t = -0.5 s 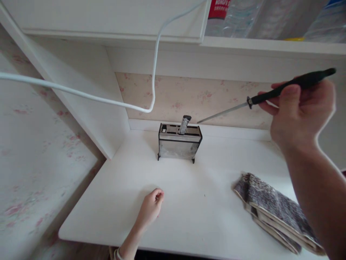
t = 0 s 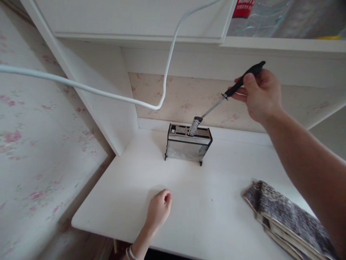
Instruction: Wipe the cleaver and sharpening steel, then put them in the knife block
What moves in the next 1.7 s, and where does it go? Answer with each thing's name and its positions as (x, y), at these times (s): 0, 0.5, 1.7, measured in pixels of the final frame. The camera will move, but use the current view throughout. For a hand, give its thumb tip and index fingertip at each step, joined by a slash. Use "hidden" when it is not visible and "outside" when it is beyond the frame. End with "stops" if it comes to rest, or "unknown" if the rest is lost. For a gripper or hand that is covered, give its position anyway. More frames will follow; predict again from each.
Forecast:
black-handled sharpening steel: (229, 92) (217, 90) (193, 119)
right hand: (245, 75)/(244, 74) (225, 73)/(224, 74) (188, 109)/(195, 114)

